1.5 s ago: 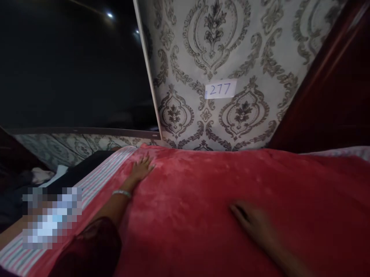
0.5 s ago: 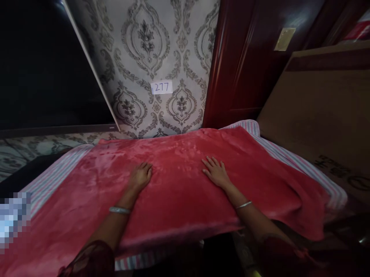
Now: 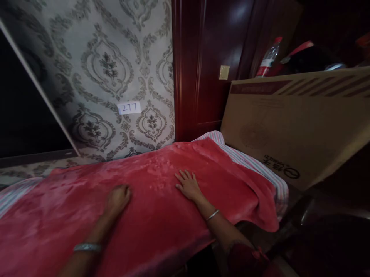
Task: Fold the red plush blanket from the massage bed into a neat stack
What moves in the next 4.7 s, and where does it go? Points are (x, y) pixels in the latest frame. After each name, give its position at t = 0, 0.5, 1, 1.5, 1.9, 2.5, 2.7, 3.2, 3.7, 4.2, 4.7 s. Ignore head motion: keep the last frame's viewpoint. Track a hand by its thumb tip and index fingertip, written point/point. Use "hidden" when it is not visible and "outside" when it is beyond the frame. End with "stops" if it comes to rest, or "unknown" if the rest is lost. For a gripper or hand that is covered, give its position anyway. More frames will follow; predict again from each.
red plush blanket: (153, 199) (159, 186) (165, 181) (167, 178) (169, 184) (170, 183) (170, 182) (166, 177) stops
left hand: (136, 187)/(134, 183) (164, 179)/(164, 171) (164, 181)/(164, 173) (162, 185)/(164, 175) (162, 187)/(164, 175) (165, 183)/(167, 171) (164, 185)/(166, 173) (163, 182)/(163, 175) (164, 179)/(163, 172) stops
right hand: (175, 185)/(174, 175) (219, 152)/(218, 149) (231, 141)/(232, 141) (224, 142)/(224, 141) (211, 144)/(213, 143) unknown

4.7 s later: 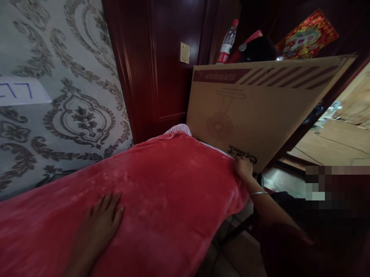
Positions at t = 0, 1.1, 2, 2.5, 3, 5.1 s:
red plush blanket: (121, 206) (127, 210) (124, 248) (124, 248) (124, 248) (109, 273)
left hand: (119, 207)/(118, 195) (119, 204)/(117, 193) outside outside outside unknown
right hand: (232, 161)/(233, 159) (251, 173)/(251, 170) unknown

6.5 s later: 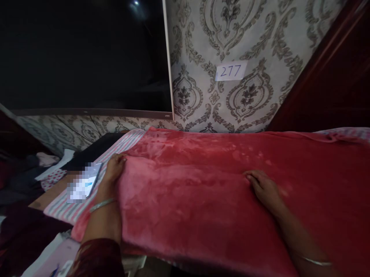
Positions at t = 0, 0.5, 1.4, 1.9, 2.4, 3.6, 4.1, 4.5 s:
red plush blanket: (237, 192) (242, 195) (245, 197) (253, 202) (308, 257) outside (242, 183) (234, 177)
left hand: (125, 159)/(129, 158) (121, 156)/(121, 155) (120, 153)/(119, 153) (117, 152)/(120, 152) (94, 142)/(99, 143) (89, 80)/(88, 77) (146, 134)/(147, 133) (151, 143)/(150, 143)
right hand: (248, 175)/(243, 177) (246, 175)/(241, 177) (243, 174)/(240, 177) (247, 173)/(243, 174) (269, 169)/(264, 168) (354, 93)/(348, 92) (248, 137)/(247, 140) (238, 143)/(235, 141)

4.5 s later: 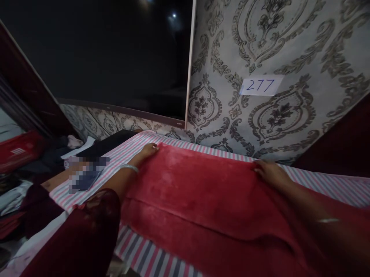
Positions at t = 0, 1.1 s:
red plush blanket: (243, 212) (294, 256)
left hand: (158, 147)/(158, 146) (125, 195)/(121, 199)
right hand: (256, 168)/(252, 164) outside/(289, 266)

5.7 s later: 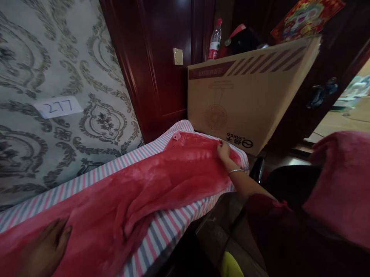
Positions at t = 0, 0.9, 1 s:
red plush blanket: (127, 200) (143, 193) (138, 195)
right hand: (220, 146)/(219, 140) (205, 132)/(205, 134) (205, 118)/(205, 121)

